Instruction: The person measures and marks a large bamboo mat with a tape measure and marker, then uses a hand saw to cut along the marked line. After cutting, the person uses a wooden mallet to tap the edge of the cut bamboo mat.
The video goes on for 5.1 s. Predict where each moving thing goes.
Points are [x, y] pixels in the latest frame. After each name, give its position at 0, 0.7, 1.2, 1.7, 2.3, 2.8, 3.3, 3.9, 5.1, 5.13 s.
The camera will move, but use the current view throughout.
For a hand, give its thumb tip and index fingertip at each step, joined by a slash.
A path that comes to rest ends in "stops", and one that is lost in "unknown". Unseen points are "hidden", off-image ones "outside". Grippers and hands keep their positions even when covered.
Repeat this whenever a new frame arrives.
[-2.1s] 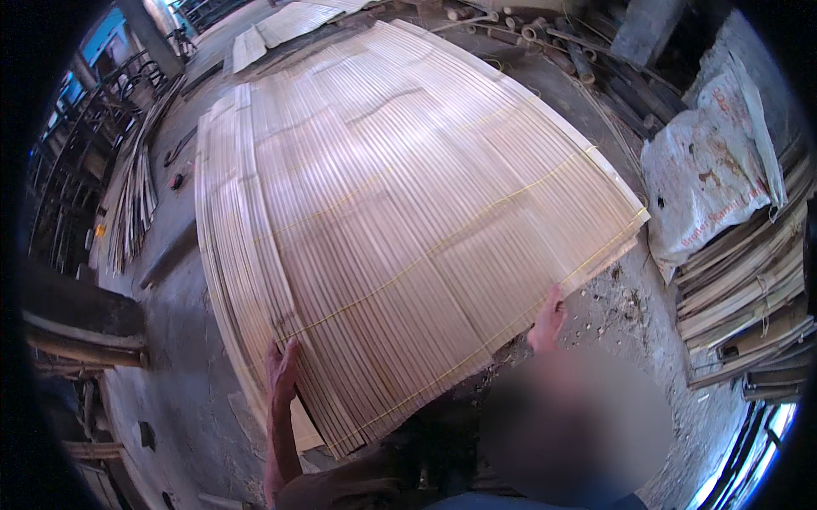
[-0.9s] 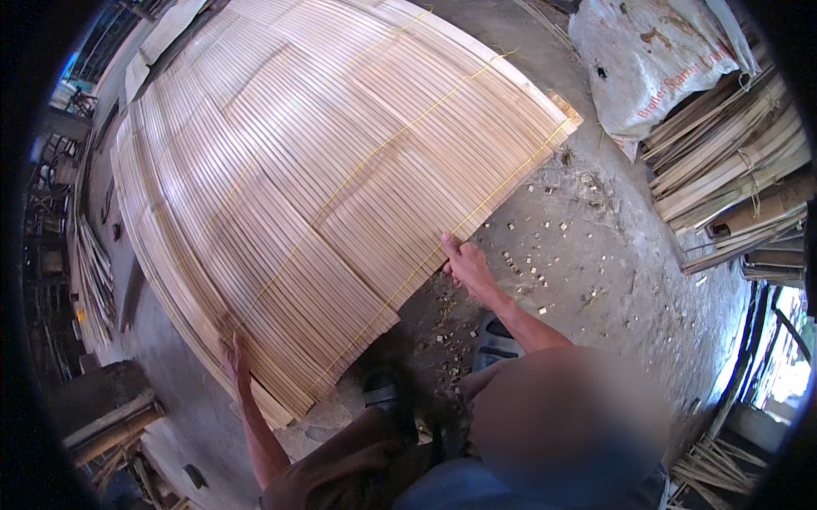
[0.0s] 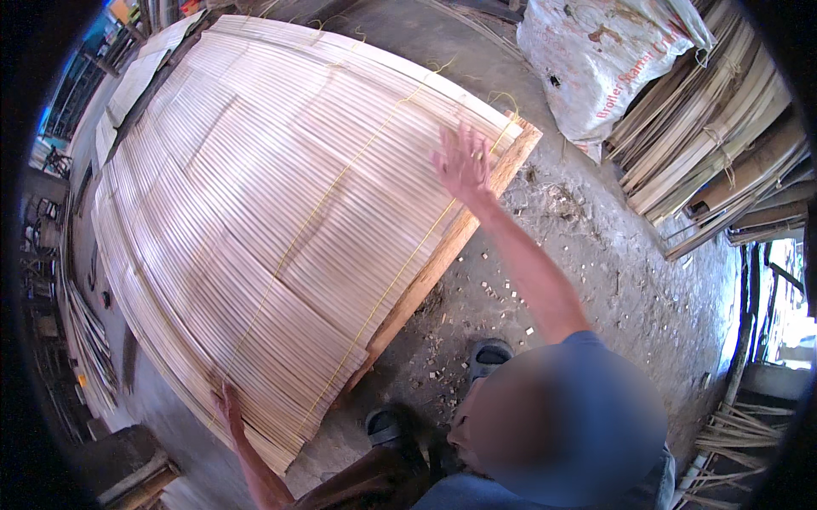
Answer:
large bamboo slat mat: [262, 191] [265, 196] [266, 170] [258, 182] stops
knife with wooden handle: hidden hidden hidden [555, 398] [555, 398] [555, 398] [557, 403] [518, 336] [399, 324] [404, 323]
thick bamboo mallet: hidden hidden hidden [536, 411] [536, 411] [515, 423] [511, 429] [529, 428] [539, 268] [539, 266]
left hand: [221, 386]/[209, 388] [363, 303]/[348, 272] [360, 314]/[346, 280] [366, 303]/[351, 272] [363, 296]/[348, 265] [356, 294]/[342, 266] [359, 298]/[345, 267] [513, 373]/[513, 374] [395, 368]/[381, 354] [401, 372]/[386, 357]
right hand: [426, 151]/[441, 125] [434, 139]/[443, 114] [443, 136]/[448, 115] [457, 336]/[455, 327] [514, 429]/[516, 420] [511, 450]/[515, 450] [507, 449]/[509, 448] [505, 427]/[524, 416] [520, 309]/[558, 285] [521, 310]/[558, 286]

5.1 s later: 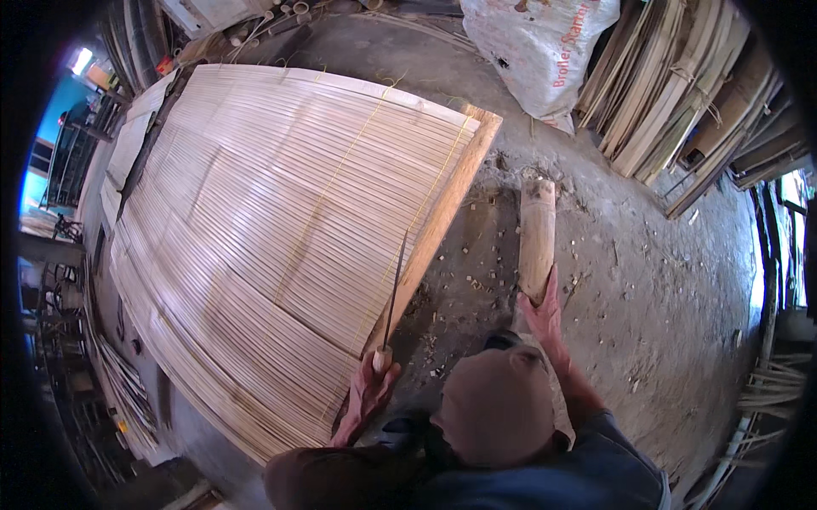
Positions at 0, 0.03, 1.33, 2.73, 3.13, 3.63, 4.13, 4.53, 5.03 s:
knife with wooden handle: [391, 319] [395, 317] [456, 167] [452, 166] [455, 169] [457, 171] [451, 167] [453, 178] [446, 172]
thick bamboo mallet: [536, 249] [537, 246] [522, 241] [621, 74] [546, 88] [519, 168] [539, 197] [629, 106] [519, 179]
left hand: [398, 362]/[386, 350] [404, 365]/[391, 353] [458, 181]/[449, 198] [453, 175]/[438, 193] [457, 180]/[438, 195] [457, 188]/[437, 193] [450, 182]/[429, 191] [444, 190]/[429, 201] [448, 184]/[428, 194]
right hand: [523, 293]/[559, 263] [524, 294]/[560, 264] [537, 264]/[502, 268] [573, 93]/[646, 75] [546, 154]/[587, 111] [519, 216]/[547, 182] [527, 243]/[558, 213] [589, 106]/[671, 88] [518, 218]/[538, 189]

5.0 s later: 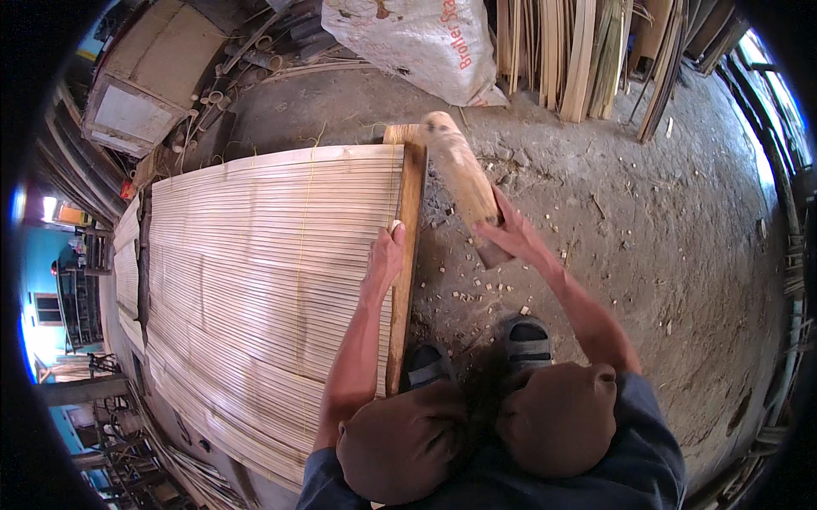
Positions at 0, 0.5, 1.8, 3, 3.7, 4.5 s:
knife with wooden handle: [400, 208] [400, 212] [398, 264] [402, 270] [394, 304] [392, 308]
thick bamboo mallet: [467, 187] [485, 209] [493, 209] [489, 235] [477, 166] [478, 246]
left hand: [404, 221]/[392, 235] [402, 230]/[394, 242] [398, 278]/[394, 294] [408, 291]/[398, 295] [397, 325]/[384, 322] [394, 335]/[384, 333]
right hand: [481, 228]/[493, 187] [492, 243]/[505, 217] [493, 248]/[511, 215] [495, 279]/[514, 239] [459, 271]/[500, 192] [494, 299]/[511, 250]

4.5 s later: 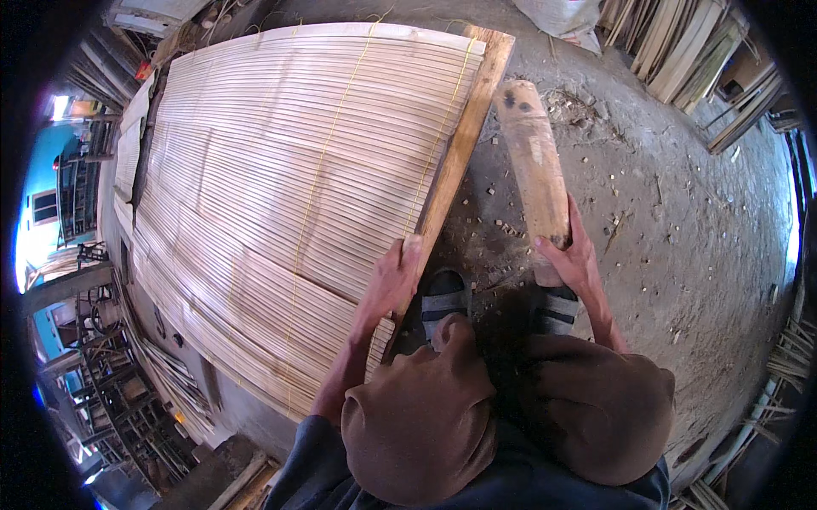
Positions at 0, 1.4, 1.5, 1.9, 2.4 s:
knife with wooden handle: [420, 219] [352, 245] [335, 230] [341, 239] [342, 273]
thick bamboo mallet: [536, 176] [563, 183] [561, 220] [554, 296] [528, 305]
left hand: [416, 251]/[403, 246] [368, 266]/[375, 270] [347, 252]/[356, 257] [351, 258]/[356, 263] [351, 289]/[359, 293]
right hand: [539, 239]/[568, 193] [562, 236]/[589, 204] [558, 261]/[582, 233] [545, 358]/[564, 334] [518, 350]/[538, 323]

